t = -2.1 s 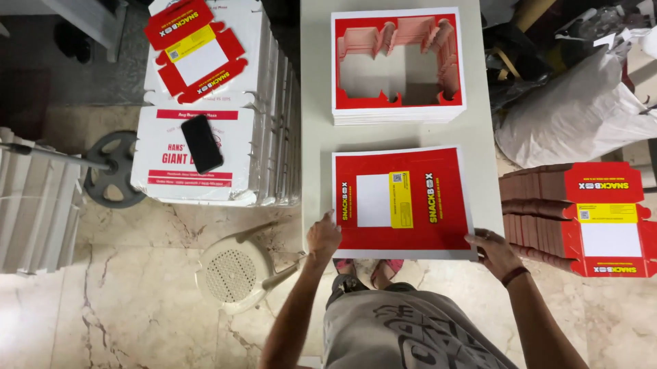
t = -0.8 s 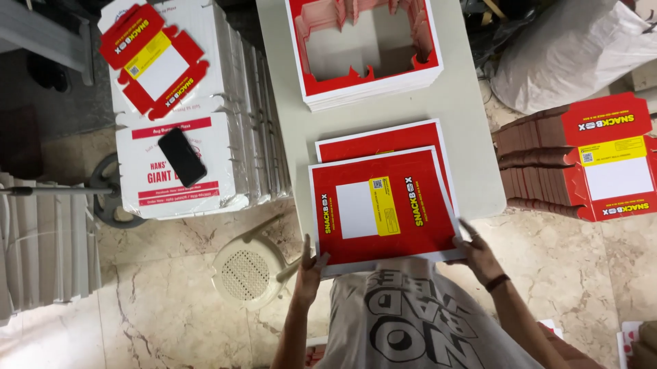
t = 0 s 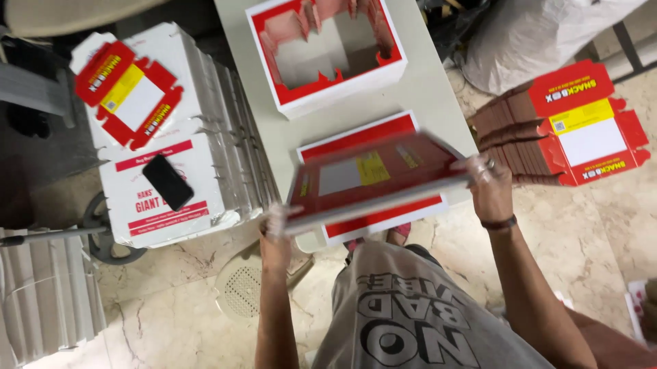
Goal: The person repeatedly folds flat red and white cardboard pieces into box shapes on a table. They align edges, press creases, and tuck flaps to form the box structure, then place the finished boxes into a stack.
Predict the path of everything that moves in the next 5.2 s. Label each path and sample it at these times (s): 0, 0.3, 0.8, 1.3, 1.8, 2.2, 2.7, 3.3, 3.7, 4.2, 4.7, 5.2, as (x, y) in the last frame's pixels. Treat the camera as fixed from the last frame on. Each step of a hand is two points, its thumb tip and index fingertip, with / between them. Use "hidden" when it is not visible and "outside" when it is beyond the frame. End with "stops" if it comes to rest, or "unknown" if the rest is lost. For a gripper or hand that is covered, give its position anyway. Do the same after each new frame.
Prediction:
bunch of red Snackbox box blanks: (372, 174) (378, 199) (383, 200) (389, 194) (387, 197) (385, 186) (384, 184) (384, 185) (384, 178) stops
left hand: (289, 203)/(297, 199) (340, 252)/(322, 240) (431, 219)/(420, 176) (424, 214)/(424, 174) (410, 217)/(424, 178) (415, 207)/(425, 164) (403, 198)/(425, 174) (401, 210)/(418, 185) (402, 207)/(423, 185) (389, 216)/(411, 185) (370, 234)/(379, 196) (366, 233)/(378, 192)
right hand: (474, 162)/(470, 168) (448, 218)/(446, 214) (441, 216)/(437, 213) (457, 203)/(450, 217) (425, 158)/(435, 177) (414, 133)/(420, 144) (485, 143)/(479, 151) (419, 228)/(424, 224) (415, 215)/(416, 212) (396, 215)/(398, 211) (385, 229)/(390, 234) (373, 235)/(377, 231)

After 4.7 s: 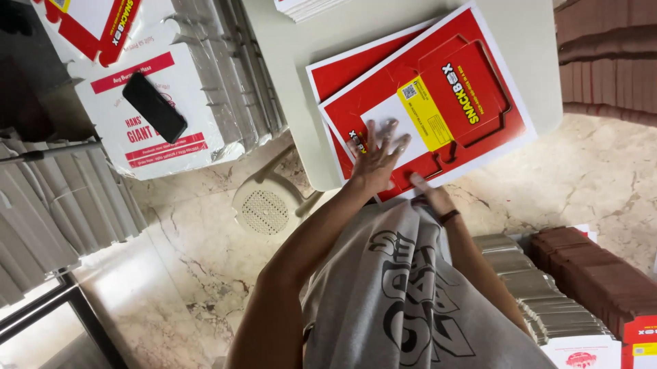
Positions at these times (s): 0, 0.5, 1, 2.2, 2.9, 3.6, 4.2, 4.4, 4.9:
bunch of red Snackbox box blanks: (423, 111) (427, 109) (429, 108) (430, 109) (383, 135) (372, 125) (377, 132) (381, 126) (383, 129)
left hand: (393, 180)/(410, 135) (389, 179)/(410, 131) (380, 159)/(409, 126) (382, 136)/(394, 101) (374, 204)/(366, 203) (425, 186)/(433, 140) (447, 167)/(466, 114) (449, 158)/(469, 108) (436, 157)/(460, 116)
right hand: (413, 173)/(417, 176) (398, 184)/(403, 177) (412, 177)/(407, 181) (393, 198)/(390, 195) (455, 138)/(468, 121) (426, 175)/(443, 195) (449, 173)/(456, 171) (454, 169)/(465, 175) (496, 160)/(466, 171)

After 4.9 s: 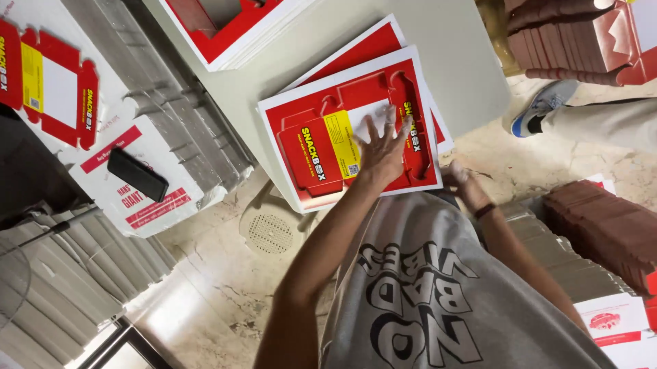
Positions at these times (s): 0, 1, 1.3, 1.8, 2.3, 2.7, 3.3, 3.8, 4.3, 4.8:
bunch of red Snackbox box blanks: (349, 140) (369, 135) (373, 137) (374, 139) (372, 136) (372, 142) (381, 150) stops
bunch of red and white cardboard border frames: hidden hidden hidden hidden (369, 143) (375, 142) (297, 109) outside outside outside
left hand: (396, 163)/(408, 120) (380, 186)/(383, 142) (380, 184)/(381, 138) (355, 159)/(356, 128) (308, 139)/(296, 109) (308, 158)/(294, 132) (196, 126)/(169, 106) outside outside (244, 99)/(192, 82)
right hand: (449, 157)/(430, 169) (414, 176)/(407, 192) (391, 185)/(394, 206) (386, 186)/(387, 202) (447, 156)/(460, 143) (454, 162)/(465, 146) (394, 97)/(403, 67) outside outside outside

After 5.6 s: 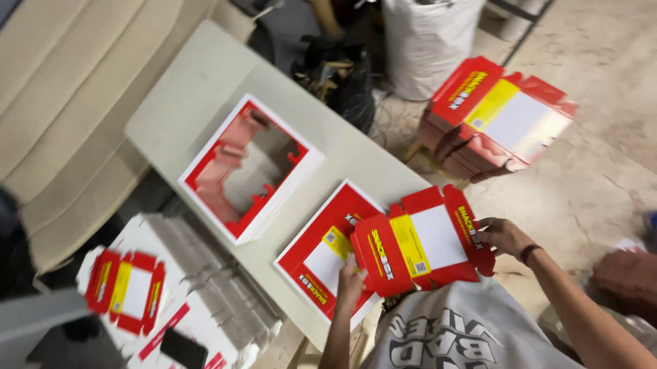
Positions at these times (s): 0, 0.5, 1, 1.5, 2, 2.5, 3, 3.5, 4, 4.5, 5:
bunch of red Snackbox box blanks: (421, 243) (520, 101) (501, 110) (490, 110) stops
left hand: (366, 267)/(355, 252) (447, 65)/(447, 55) (440, 101)/(438, 85) (397, 140)/(382, 118) (241, 218)/(232, 223) (243, 226)/(223, 223) (241, 232)/(241, 214) (281, 274)/(258, 276) (334, 291)/(325, 294) (335, 295)/(326, 296) (332, 302)/(323, 297)
right hand: (477, 235)/(475, 228) (577, 135)/(576, 141) (558, 112)/(570, 124) (506, 86)/(508, 81) (302, 144)/(313, 134) (305, 138)/(314, 135) (303, 171)/(299, 165) (369, 192)/(373, 188) (394, 226)/(402, 220) stops

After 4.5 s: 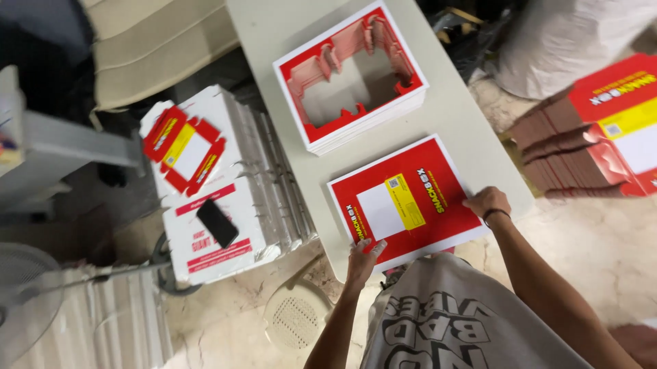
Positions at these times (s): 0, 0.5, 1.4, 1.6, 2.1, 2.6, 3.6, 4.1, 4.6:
bunch of red Snackbox printed sheets: (403, 203) (400, 204) (402, 203) (403, 204) (404, 204) (397, 198) (404, 221) (392, 223) (398, 218)
left hand: (389, 242)/(372, 240) (379, 247)/(367, 240) (381, 249)/(367, 241) (381, 250)/(368, 242) (385, 249)/(370, 241) (361, 256)/(345, 238) (319, 263)/(331, 251) (297, 240)/(322, 245) (355, 267)/(341, 256)
right hand: (465, 204)/(475, 201) (469, 201)/(473, 201) (464, 202)/(479, 197) (464, 204)/(477, 197) (464, 204)/(474, 197) (460, 209)/(465, 208) (493, 187)/(475, 201) (478, 177)/(462, 186) (471, 246)/(469, 238)

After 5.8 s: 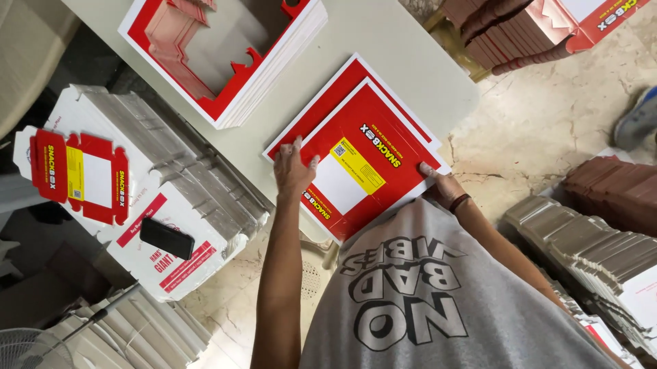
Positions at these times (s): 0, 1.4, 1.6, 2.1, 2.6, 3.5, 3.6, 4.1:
bunch of red Snackbox printed sheets: (359, 166) (351, 159) (353, 156) (348, 143) (356, 142) (371, 138) (372, 136) (364, 113)
left hand: (321, 159)/(304, 139) (395, 156)/(387, 120) (393, 152)/(393, 115) (379, 149)/(392, 108) (379, 170)/(394, 130) (370, 206)/(357, 168) (378, 204)/(360, 163) (379, 184)/(361, 141)
right hand: (415, 159)/(416, 159) (378, 113)/(392, 126) (360, 103)/(379, 107) (417, 52)/(414, 60) (405, 160)/(412, 162) (390, 186)/(397, 188) (378, 191)/(392, 188) (392, 181)/(394, 174)

